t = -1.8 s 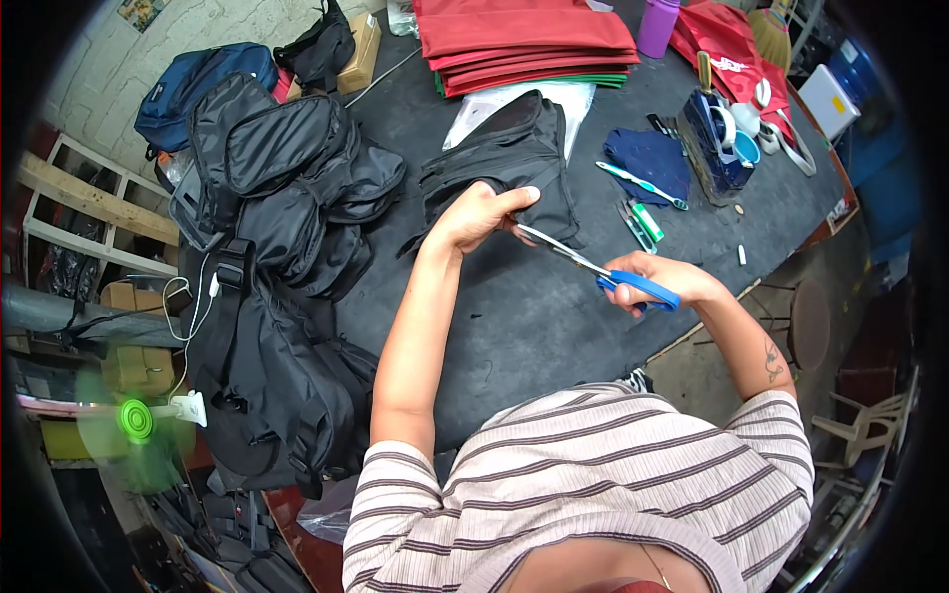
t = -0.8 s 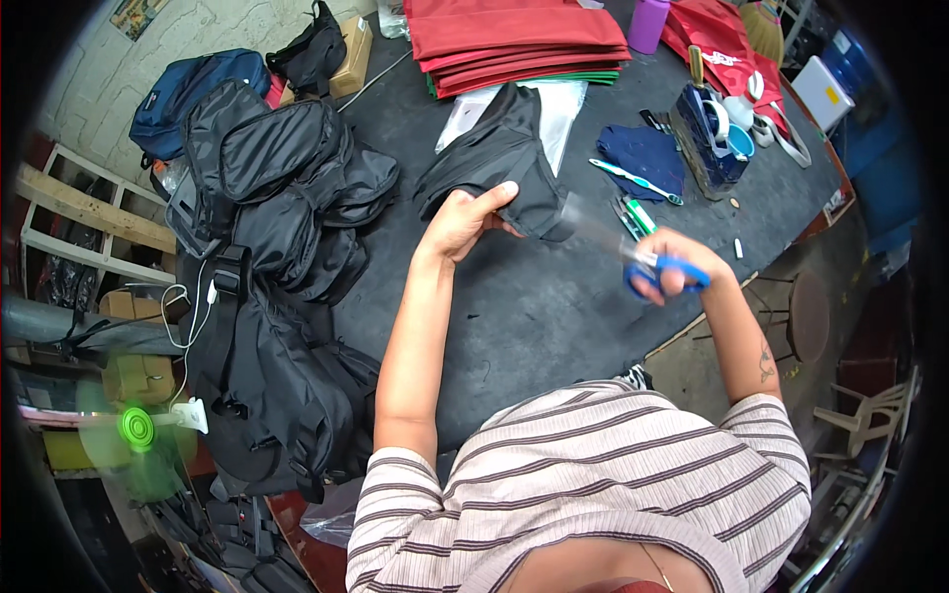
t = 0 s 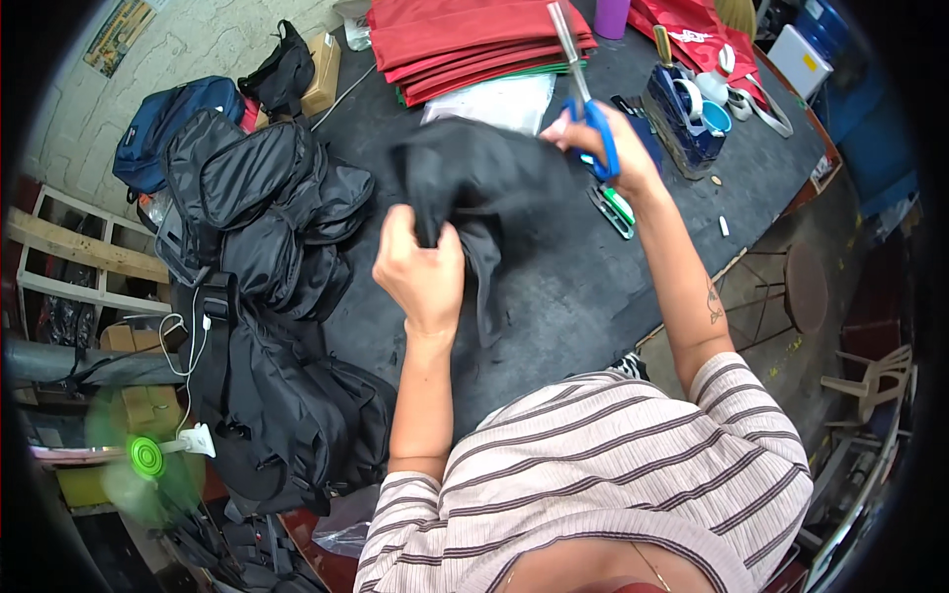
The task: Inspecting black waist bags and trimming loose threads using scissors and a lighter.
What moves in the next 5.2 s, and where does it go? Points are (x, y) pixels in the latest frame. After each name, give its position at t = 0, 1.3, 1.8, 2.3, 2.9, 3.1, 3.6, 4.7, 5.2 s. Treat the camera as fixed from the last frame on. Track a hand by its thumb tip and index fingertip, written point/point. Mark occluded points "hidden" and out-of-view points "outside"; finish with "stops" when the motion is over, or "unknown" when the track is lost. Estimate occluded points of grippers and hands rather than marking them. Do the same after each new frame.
black Yamaha waist bag: (477, 181) (464, 182) (459, 183) (460, 184) (462, 185) (464, 190) (454, 193) stops
blue-handled scissors: (583, 98) (604, 271) (599, 269) (597, 267) (622, 215) (607, 188) (605, 266) (601, 269) (597, 272)
left hand: (444, 224)/(422, 218) (562, 209)/(553, 196) (558, 199)/(546, 194) (559, 199)/(548, 194) (557, 205)/(554, 209) (537, 242)/(544, 237) (536, 257)/(510, 226) (533, 260)/(515, 229) (538, 269)/(506, 230)
right hand: (564, 134)/(566, 131) (592, 290)/(595, 294) (589, 291)/(594, 301) (585, 284)/(593, 299) (590, 235)/(594, 243) (574, 220)/(584, 209) (622, 278)/(636, 305) (604, 298)/(635, 294) (602, 296)/(627, 294)

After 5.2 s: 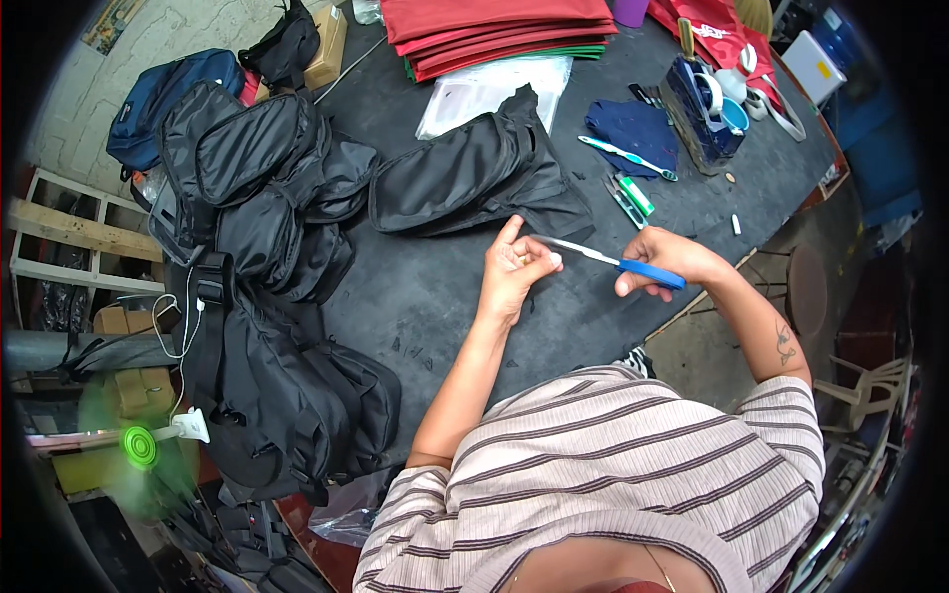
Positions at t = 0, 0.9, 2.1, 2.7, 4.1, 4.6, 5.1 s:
black Yamaha waist bag: (470, 173) (472, 185) (482, 157) (483, 155) (510, 168) stops
blue-handled scissors: (618, 264) (679, 182) stops
green thread snips: (626, 205) (626, 205) (599, 219) (580, 226) (645, 159) (611, 168) (613, 182)
left hand: (554, 257)/(521, 214) (391, 198)/(359, 190) (539, 223)/(554, 210) (548, 225)/(550, 222) (568, 199)/(572, 176) (565, 183)/(564, 165) (563, 187)/(563, 169)
right hand: (619, 288)/(643, 287) (683, 203)/(702, 190) (581, 220)/(592, 218) (579, 239)/(588, 233) (600, 166)/(615, 170) (592, 186)/(606, 166) (595, 194)/(607, 182)

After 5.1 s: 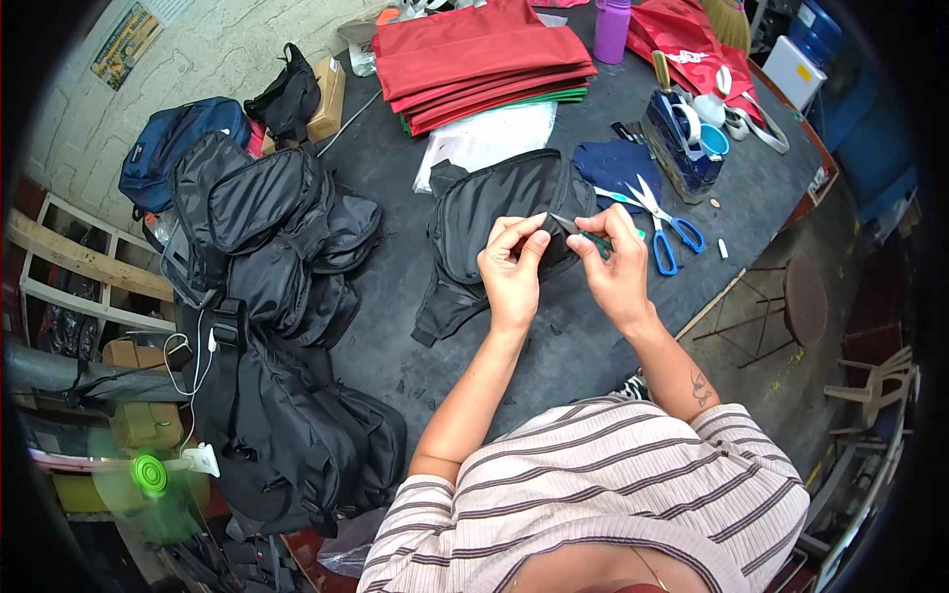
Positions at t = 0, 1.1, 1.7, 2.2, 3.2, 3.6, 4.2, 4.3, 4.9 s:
black Yamaha waist bag: (492, 216) (492, 246) (491, 247) (493, 247) (483, 201) (484, 207) (468, 179) (485, 206) (489, 234)
green thread snips: (578, 230) (596, 279) (619, 271) (592, 260) (550, 215) (573, 212) (608, 245) (639, 242) (578, 259)
left hand: (546, 233)/(545, 216) (574, 285)/(567, 292) (553, 277)/(551, 282) (549, 307)/(569, 298) (461, 202)/(464, 191) (428, 180)/(443, 179) (526, 246)/(538, 210) (540, 280)/(545, 251) (470, 311)/(433, 275)
right hand: (576, 237)/(586, 225) (592, 290)/(603, 274) (605, 273)/(616, 263) (573, 272)/(584, 254) (510, 238)/(529, 204) (532, 235)/(540, 200) (614, 213)/(613, 210) (640, 221)/(636, 222) (560, 259)/(577, 248)

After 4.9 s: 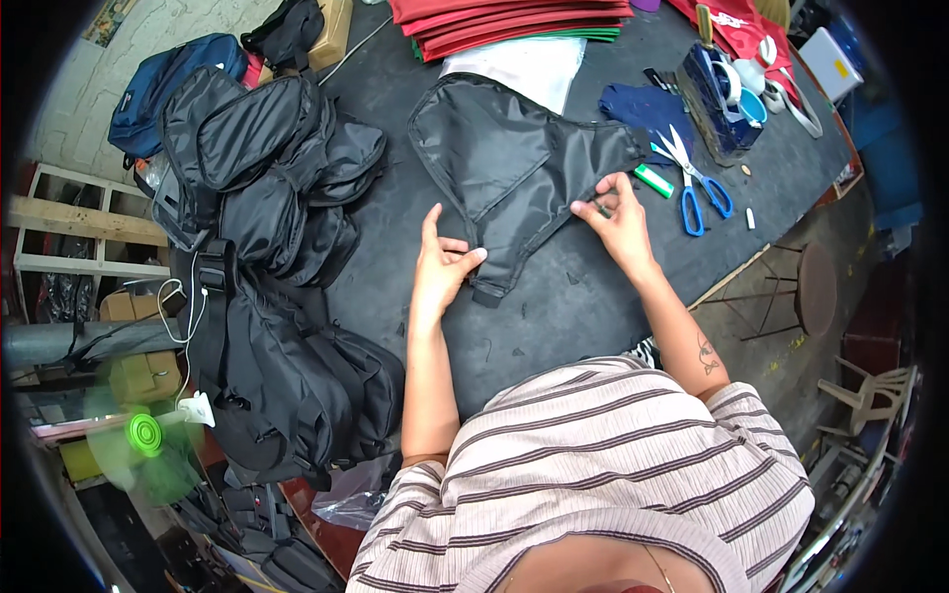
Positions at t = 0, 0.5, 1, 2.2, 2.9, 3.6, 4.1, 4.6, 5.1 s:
black Yamaha waist bag: (507, 168) (505, 167) (509, 158) (510, 139) (525, 154) (505, 154) (568, 177) (580, 193) (572, 210)
green thread snips: (605, 205) (599, 209) (517, 230) (617, 163) (620, 158) (642, 179) stops
left hand: (481, 250)/(441, 208) (473, 248)/(474, 236) (462, 231)/(468, 230) (544, 184)/(533, 171) (563, 170)/(522, 170) (575, 190)/(590, 165) (488, 91)/(480, 56) (442, 122)/(457, 127) (477, 163)/(467, 114)
right hand: (584, 202)/(602, 192) (581, 211)/(594, 196) (525, 238)/(531, 219) (588, 151)/(606, 162) (574, 179)/(575, 151) (590, 201)/(576, 189) (568, 218)/(555, 201) (574, 224)/(564, 206) (559, 222)/(552, 205)

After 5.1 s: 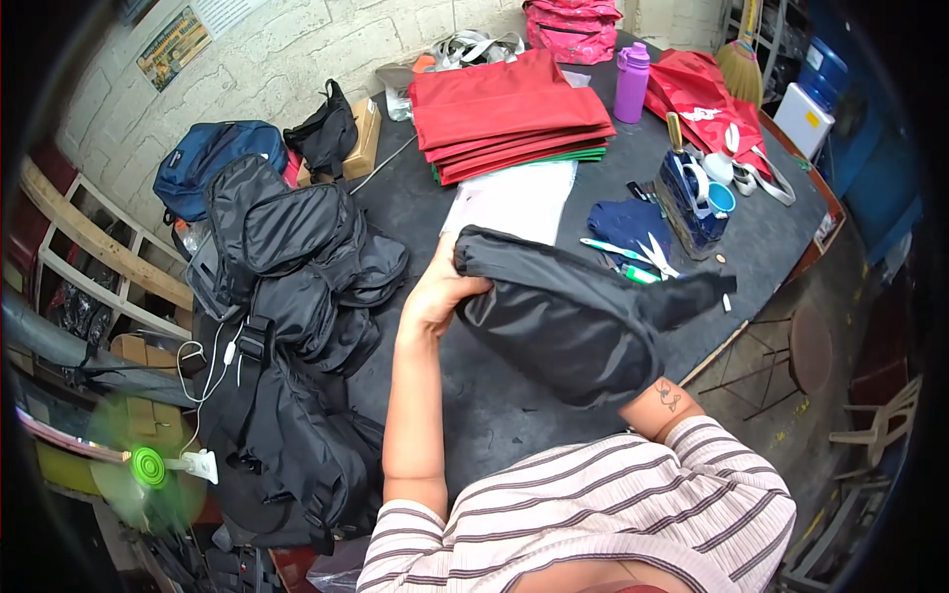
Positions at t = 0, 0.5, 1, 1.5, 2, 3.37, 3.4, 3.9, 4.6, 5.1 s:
black Yamaha waist bag: (564, 317) (531, 256) (543, 329) (521, 335) (505, 298) (500, 294) (491, 301) (499, 297) (499, 322) (479, 300)
left hand: (485, 280)/(478, 239) (578, 273)/(562, 252) (530, 226)/(528, 228) (467, 219)/(457, 236) (446, 202)/(446, 221) (419, 281)/(446, 263) (421, 298)/(445, 282) (455, 291)/(476, 271) (522, 322)/(530, 291) (530, 314)/(528, 273)
right hand: (555, 329)/(549, 314) (516, 303)/(515, 291) (504, 301)/(496, 276) (506, 320)/(504, 313) (511, 300)/(520, 296) (570, 223)/(565, 209) (574, 213)/(568, 205) (567, 208)/(548, 216) (555, 215)/(537, 239) (549, 233)/(553, 243)

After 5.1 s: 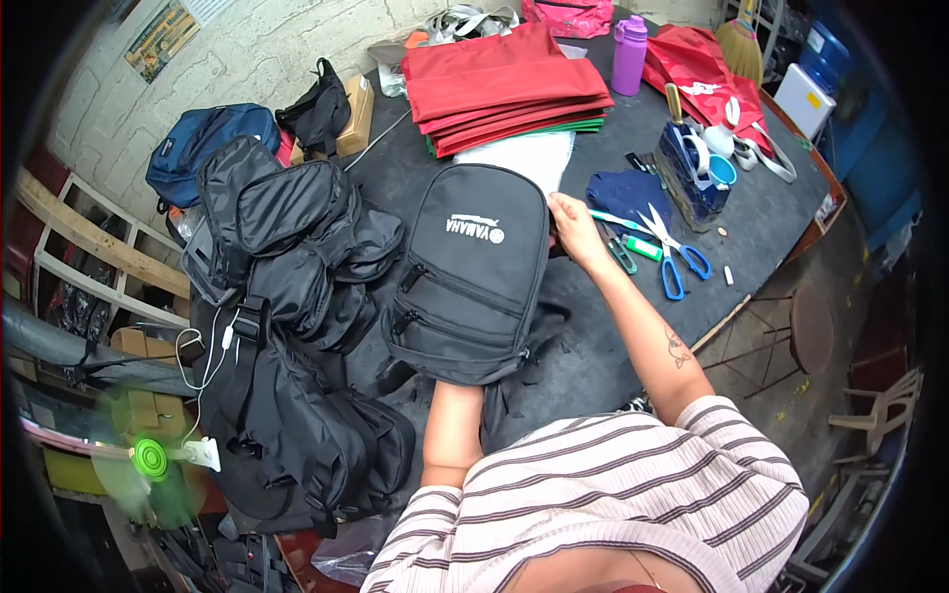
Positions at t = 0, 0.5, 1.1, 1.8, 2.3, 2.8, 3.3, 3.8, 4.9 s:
black Yamaha waist bag: (472, 274) (537, 297) (518, 296) (530, 282) (520, 234) (532, 276) (538, 306) (447, 192) (476, 220)
left hand: (523, 286)/(520, 245) (500, 253)/(510, 247) (481, 223)/(483, 217) (453, 205)/(470, 210) (415, 169)/(425, 150) (486, 240)/(477, 209) (464, 200)/(486, 200) (505, 156)/(490, 176) (490, 158)/(468, 186)
right hand: (541, 206)/(545, 216) (514, 247)/(494, 233) (551, 186)/(544, 200) (542, 165)/(533, 176) (562, 201)/(564, 165) (551, 216)/(545, 199) (506, 188)/(501, 198) (483, 233)/(490, 250) (532, 187)/(516, 205)

